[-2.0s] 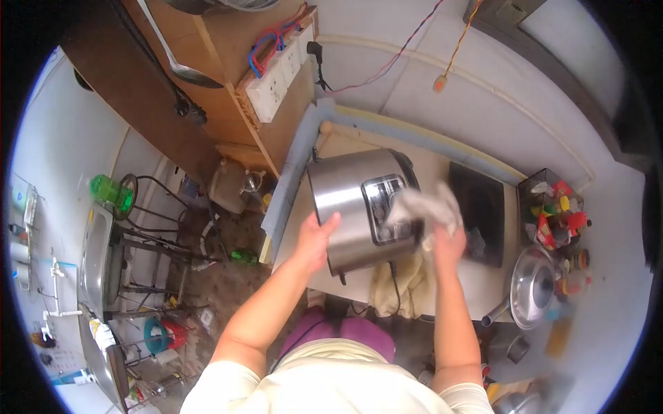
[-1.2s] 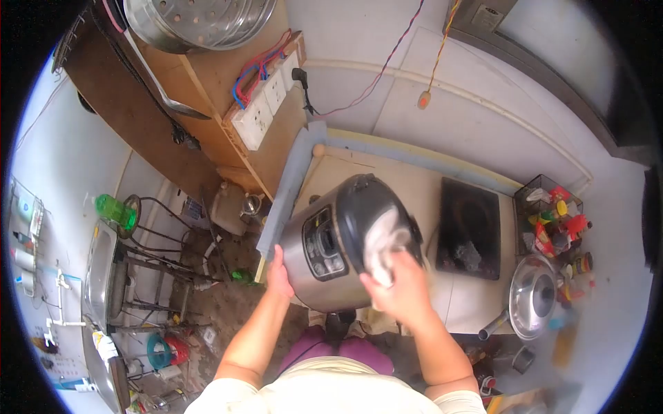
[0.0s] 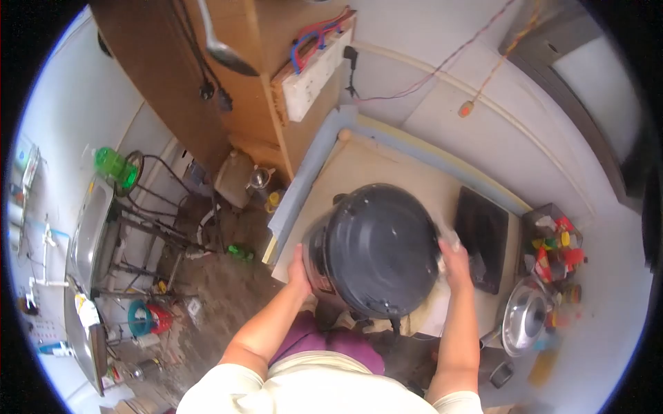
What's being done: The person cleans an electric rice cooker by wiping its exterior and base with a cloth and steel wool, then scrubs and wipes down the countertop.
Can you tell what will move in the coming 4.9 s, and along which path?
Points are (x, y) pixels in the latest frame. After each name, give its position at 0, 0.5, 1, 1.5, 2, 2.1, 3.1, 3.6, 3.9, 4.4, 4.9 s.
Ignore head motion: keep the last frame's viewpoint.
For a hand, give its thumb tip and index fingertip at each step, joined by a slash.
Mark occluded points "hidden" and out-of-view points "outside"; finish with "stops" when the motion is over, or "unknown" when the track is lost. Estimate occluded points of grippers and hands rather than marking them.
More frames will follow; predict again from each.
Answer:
silver and black rice cooker: (373, 252) (376, 248) (377, 247) (424, 211) (400, 219) (398, 216) (371, 175) (372, 177) (374, 180) (378, 182) (366, 179)
small off-white rag: (448, 246) (447, 234) (450, 234) hidden hidden hidden (487, 273) (420, 236) (397, 247) (386, 288) (325, 313)
large beige towel: (414, 319) (414, 319) (414, 319) (414, 319) (414, 319) (414, 319) (451, 305) stops
left hand: (299, 244)/(315, 246) (301, 247)/(319, 248) (305, 241)/(321, 247) (382, 221)/(388, 195) (415, 217)/(416, 208) (412, 211)/(412, 200) (393, 146)/(388, 141) (392, 152)/(388, 146) (396, 164)/(390, 154) (409, 221)/(408, 208) (354, 268)/(373, 261)
right hand: (441, 240)/(440, 239) (438, 234)/(441, 235) (442, 233)/(447, 234) (468, 225)/(462, 220) (452, 239)/(441, 231) (449, 238)/(438, 231) (478, 301)/(490, 288) (420, 245)/(430, 231) (391, 255)/(400, 234) (393, 298)/(388, 286) (332, 316)/(327, 304)

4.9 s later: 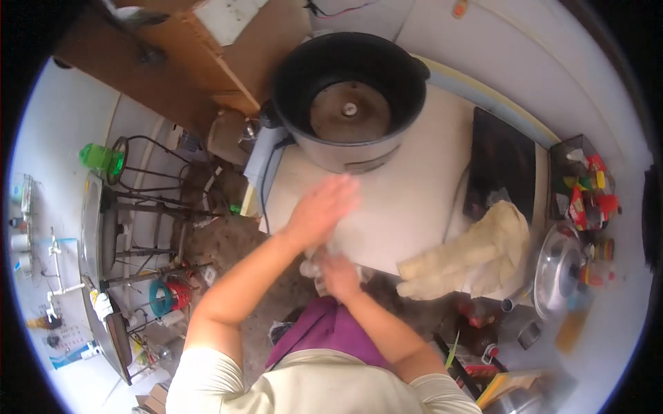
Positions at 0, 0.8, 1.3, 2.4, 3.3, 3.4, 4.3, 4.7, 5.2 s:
small off-white rag: (319, 268) (279, 197) (303, 276) (173, 302) (261, 338) (270, 343) (339, 134) (357, 119) (393, 152)
left hand: (336, 209)/(357, 198) (267, 257)/(271, 248) (280, 261)/(283, 246) (150, 288)/(151, 280) (242, 334)/(214, 295) (263, 331)/(256, 307) (299, 127)/(300, 117) (319, 120)/(307, 128) (352, 149)/(325, 136)
right hand: (328, 270)/(321, 257) (283, 217)/(274, 206) (307, 259)/(297, 255) (181, 289)/(178, 283) (245, 327)/(237, 306) (246, 335)/(234, 307) (333, 172)/(342, 151) (369, 125)/(367, 114) (376, 149)/(388, 138)

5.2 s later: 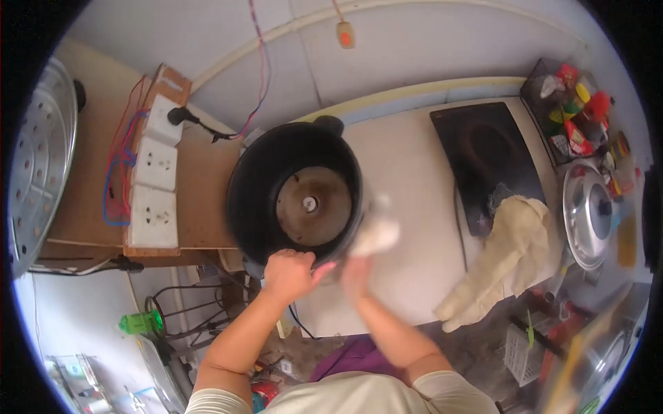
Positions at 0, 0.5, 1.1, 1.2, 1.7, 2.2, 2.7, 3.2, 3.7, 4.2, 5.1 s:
silver and black rice cooker: (297, 195) (299, 199) (297, 197) (295, 196) (296, 195) (300, 199) (303, 207) (311, 205) (306, 207) (306, 207) (306, 219)
small off-white rag: (373, 234) (371, 230) (368, 217) (374, 183) (380, 202) (379, 216) (381, 207) (397, 221) (390, 222) (383, 225) (394, 232)
left hand: (332, 268)/(304, 269) (331, 269)/(306, 267) (333, 264)/(309, 262) (336, 261)/(312, 261) (339, 254)/(317, 258) (346, 248)/(321, 257) (358, 246)/(338, 257) (380, 222)/(362, 237) (379, 223)/(361, 237) (334, 287)/(320, 275) (367, 255)/(350, 266)
right hand: (356, 242)/(362, 223) (358, 238)/(362, 225) (352, 236)/(355, 224) (367, 205)/(362, 204) (369, 221)/(364, 211) (369, 227)/(369, 218) (373, 222)/(371, 216) (384, 230)/(381, 220) (380, 248)/(378, 240) (363, 254)/(364, 239) (371, 252)/(373, 240)

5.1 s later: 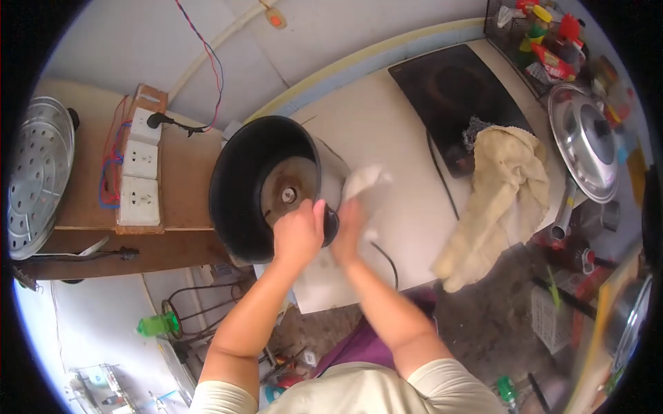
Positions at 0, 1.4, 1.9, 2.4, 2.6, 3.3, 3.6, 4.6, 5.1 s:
silver and black rice cooker: (280, 189) (257, 193) (250, 187) (276, 192) (280, 185) (289, 181) (294, 184) (295, 184) (286, 189)
small off-white rag: (363, 184) (323, 190) (313, 191) (376, 214) (372, 168) (367, 153) (384, 187) (357, 241) (376, 168)
left hand: (322, 202)/(310, 217) (300, 248)/(284, 247) (264, 255)/(256, 246) (338, 228)/(326, 234) (336, 227)/(323, 235) (336, 221)/(323, 231) (336, 219)/(324, 231) (335, 197)/(333, 218) (292, 270)/(290, 241)
right hand: (341, 207)/(344, 196) (315, 228)/(322, 214) (311, 225)/(311, 205) (354, 223)/(346, 214) (354, 199)/(346, 199) (366, 174)/(361, 172) (366, 204)/(363, 205) (329, 253)/(330, 240) (369, 183)/(361, 176)

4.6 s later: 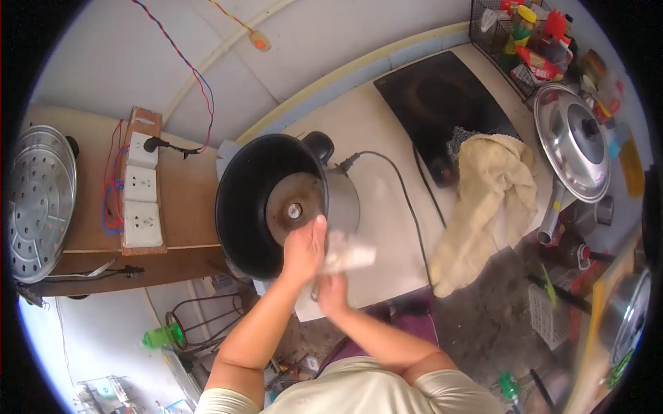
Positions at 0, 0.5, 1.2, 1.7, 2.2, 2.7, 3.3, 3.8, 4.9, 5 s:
silver and black rice cooker: (285, 206) (275, 212) (276, 220) (266, 221) (268, 213) (285, 224) (289, 218) (284, 214) (261, 227) (260, 229)
small off-white rag: (346, 255) (363, 182) (379, 201) (340, 144) (309, 173) (381, 211) (380, 196) (363, 215) (311, 293) (341, 287)
left hand: (322, 217)/(322, 235) (287, 284)/(283, 257) (328, 248)/(322, 256) (327, 258)/(324, 246) (292, 280)/(276, 275) (331, 267)/(322, 268) (331, 253)/(325, 247) (303, 273)/(289, 269) (281, 279)/(275, 271) (284, 278)/(277, 272)
right hand: (320, 266)/(320, 255) (357, 197)/(350, 191) (368, 215)/(365, 204) (341, 160)/(338, 153) (332, 186)/(329, 184) (358, 237)/(356, 223) (362, 223)/(363, 215) (347, 245)/(338, 229) (327, 291)/(319, 283) (345, 287)/(346, 275)

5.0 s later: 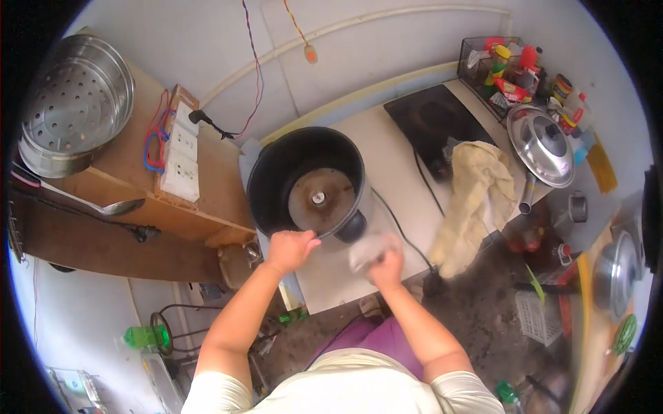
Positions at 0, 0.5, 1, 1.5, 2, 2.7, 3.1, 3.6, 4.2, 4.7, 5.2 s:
silver and black rice cooker: (309, 187) (313, 196) (317, 195) (323, 195) (325, 195) (328, 195) (325, 193) (323, 188) (323, 188) (322, 192) (321, 194)
small off-white rag: (370, 250) (378, 186) (370, 225) (374, 189) (370, 215) (353, 241) (356, 247) (402, 232) (371, 242) (363, 243) (358, 245)
steel wool scrubber: (451, 148) (451, 148) (451, 148) (451, 148) (451, 148) (451, 148) (451, 148) (451, 148) (440, 140) (381, 213) (375, 219)
left hand: (319, 242)/(310, 239) (354, 229)/(342, 238) (354, 228)/(344, 238) (352, 227)/(342, 235) (348, 224)/(339, 234) (356, 214)/(345, 226) (357, 218)/(346, 216) (390, 267)/(407, 241) (357, 255)/(361, 233) (347, 250)/(356, 237) (348, 254)/(353, 239)
right hand: (373, 252)/(374, 238) (375, 188)/(375, 182) (363, 240)/(360, 236) (372, 198)/(368, 203) (360, 228)/(361, 218) (345, 247)/(343, 246) (360, 240)/(359, 236) (420, 219)/(409, 233) (445, 141)/(445, 138) (382, 216)/(385, 207) (374, 232)/(375, 226)

